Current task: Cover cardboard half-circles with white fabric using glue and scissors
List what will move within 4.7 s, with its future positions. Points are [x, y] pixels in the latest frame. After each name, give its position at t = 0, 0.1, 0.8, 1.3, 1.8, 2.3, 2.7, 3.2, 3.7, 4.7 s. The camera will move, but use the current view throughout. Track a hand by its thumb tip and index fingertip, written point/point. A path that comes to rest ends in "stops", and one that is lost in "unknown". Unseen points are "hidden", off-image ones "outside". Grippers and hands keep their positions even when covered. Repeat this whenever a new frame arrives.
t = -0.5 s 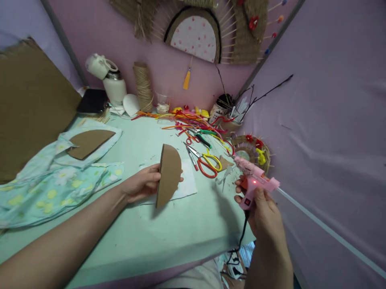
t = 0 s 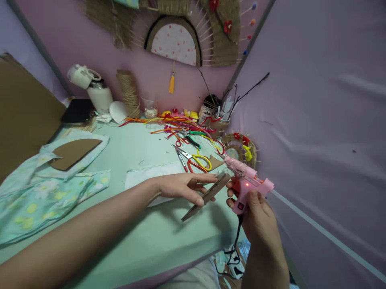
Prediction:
brown cardboard half-circle: [207, 197] [210, 199] [214, 170] [162, 177] [157, 186] [158, 189] [157, 188] [157, 186] [156, 186] [152, 178]
pink hot glue gun: [247, 181] [257, 183] [299, 197] [210, 187] [185, 186] [188, 183] [191, 181] [196, 181] [198, 181] [199, 184]
left hand: [206, 209]/[226, 185] [209, 210]/[226, 188] [214, 174]/[220, 168] [154, 187]/[172, 166] [148, 196]/[167, 174] [148, 201]/[169, 177] [147, 200]/[168, 177] [145, 198]/[170, 175] [145, 196]/[170, 175] [142, 189]/[163, 168]
right hand: [250, 187]/[234, 182] [261, 189]/[243, 182] [301, 202]/[279, 189] [211, 194]/[191, 193] [184, 193]/[173, 192] [188, 189]/[177, 198] [192, 186]/[181, 198] [196, 187]/[185, 190] [198, 188]/[186, 192] [200, 191]/[194, 202]

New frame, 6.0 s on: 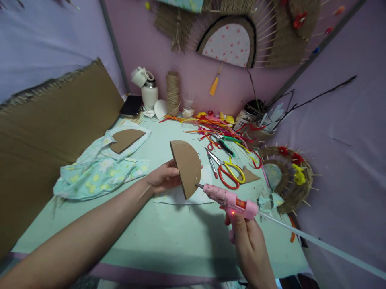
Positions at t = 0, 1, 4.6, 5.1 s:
brown cardboard half-circle: [186, 167] [192, 173] [201, 176] [200, 182]
pink hot glue gun: [232, 204] [233, 204] [248, 194] hidden
left hand: [180, 172]/[195, 158] [185, 178]/[198, 164] [193, 174]/[209, 170] [194, 182]/[208, 172]
right hand: [236, 212]/[225, 221] [234, 212]/[216, 211] [233, 198]/[222, 190] unknown

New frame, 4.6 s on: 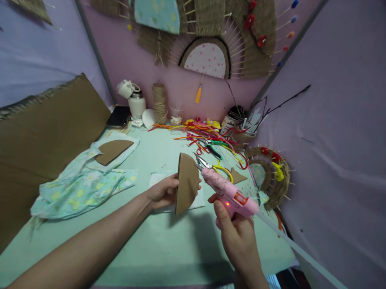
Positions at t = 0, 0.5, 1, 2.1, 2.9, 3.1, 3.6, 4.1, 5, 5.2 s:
brown cardboard half-circle: [188, 182] [187, 188] [185, 180] [177, 169] [177, 169] [176, 169] [173, 166] [181, 185] [180, 188] [180, 188]
pink hot glue gun: [230, 195] hidden hidden [216, 213] [215, 214] [215, 212] [233, 207] [245, 209] stops
left hand: [180, 181]/[195, 175] [180, 188]/[195, 178] [176, 182]/[191, 173] [168, 169]/[184, 161] [168, 169]/[184, 162] [168, 169]/[184, 161] [164, 166]/[181, 159] [179, 197]/[179, 174] stops

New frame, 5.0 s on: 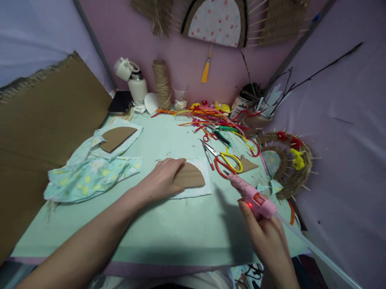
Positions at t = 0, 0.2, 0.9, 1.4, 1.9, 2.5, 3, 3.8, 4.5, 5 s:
brown cardboard half-circle: [185, 175] [185, 175] [183, 175] [181, 175] [183, 175] [182, 176] [182, 176] [178, 172] [180, 166] [180, 166]
white fabric piece: [187, 191] [187, 191] [187, 191] [187, 191] [187, 191] [187, 191] [171, 192] [161, 178] [170, 165] [170, 169]
pink hot glue gun: [253, 198] [252, 198] [259, 200] [264, 195] [256, 187] [254, 186] [256, 190] stops
left hand: [184, 186]/[187, 162] [183, 187]/[186, 163] [199, 209]/[194, 168] [199, 213]/[194, 169] [196, 202]/[191, 164] [185, 176]/[184, 153] [167, 159]/[167, 160] [146, 132]/[172, 146] [173, 164]/[178, 157] [174, 163]/[176, 160]
right hand: [241, 201]/[239, 185] [240, 200]/[237, 183] [248, 202]/[244, 191] [254, 200]/[250, 184] [261, 193]/[259, 189] [259, 190]/[263, 175] [200, 163]/[198, 158] [196, 161]/[198, 150] [193, 161]/[190, 152] [192, 160]/[193, 155]

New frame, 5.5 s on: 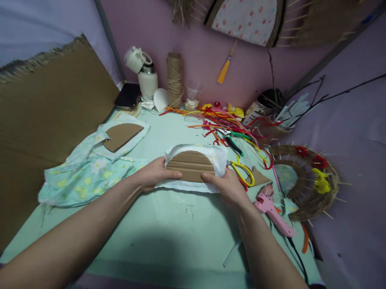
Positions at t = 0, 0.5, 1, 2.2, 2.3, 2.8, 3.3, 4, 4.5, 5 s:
brown cardboard half-circle: [190, 166] [190, 164] [184, 159] [163, 139] [162, 138] [154, 134] [145, 133] [145, 137] [151, 143] [150, 144]
white fabric piece: [189, 185] [188, 183] [185, 179] [170, 158] [169, 157] [162, 156] [154, 155] [156, 160] [160, 166] [159, 167]
scissors with red and yellow handles: [237, 171] [237, 171] [237, 171] [232, 169] [235, 167] [209, 182] [199, 188] [194, 191] stops
left hand: [184, 176]/[187, 162] [184, 175]/[187, 163] [183, 166]/[189, 155] [163, 146]/[161, 130] [162, 145]/[160, 129] [156, 142]/[156, 127] [149, 137]/[147, 124] [153, 141]/[148, 125] [159, 148]/[154, 132] [158, 148]/[155, 134]
right hand: [203, 175]/[201, 166] [202, 175]/[200, 164] [201, 172]/[197, 159] [234, 178]/[238, 180] [231, 175]/[236, 178] [217, 179]/[197, 180] [208, 184]/[188, 190] [198, 195]/[181, 194] [200, 196]/[182, 193] [199, 192]/[184, 197]

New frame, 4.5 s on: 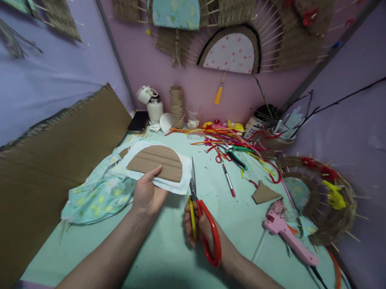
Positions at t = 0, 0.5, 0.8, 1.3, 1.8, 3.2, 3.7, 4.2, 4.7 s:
brown cardboard half-circle: [156, 162] [156, 164] [155, 163] [156, 164] [155, 163] [161, 164] [163, 162] [165, 167] [165, 166]
white fabric piece: [165, 183] [164, 184] [164, 184] [164, 184] [164, 183] [165, 186] [163, 186] [162, 191] [162, 191]
right hand: [201, 212]/[186, 210] [200, 208]/[188, 214] [200, 209]/[187, 215] [198, 208]/[189, 217] [197, 208]/[192, 219] [199, 205]/[196, 218] [201, 206]/[193, 218] [202, 209]/[193, 219] [198, 206]/[196, 219]

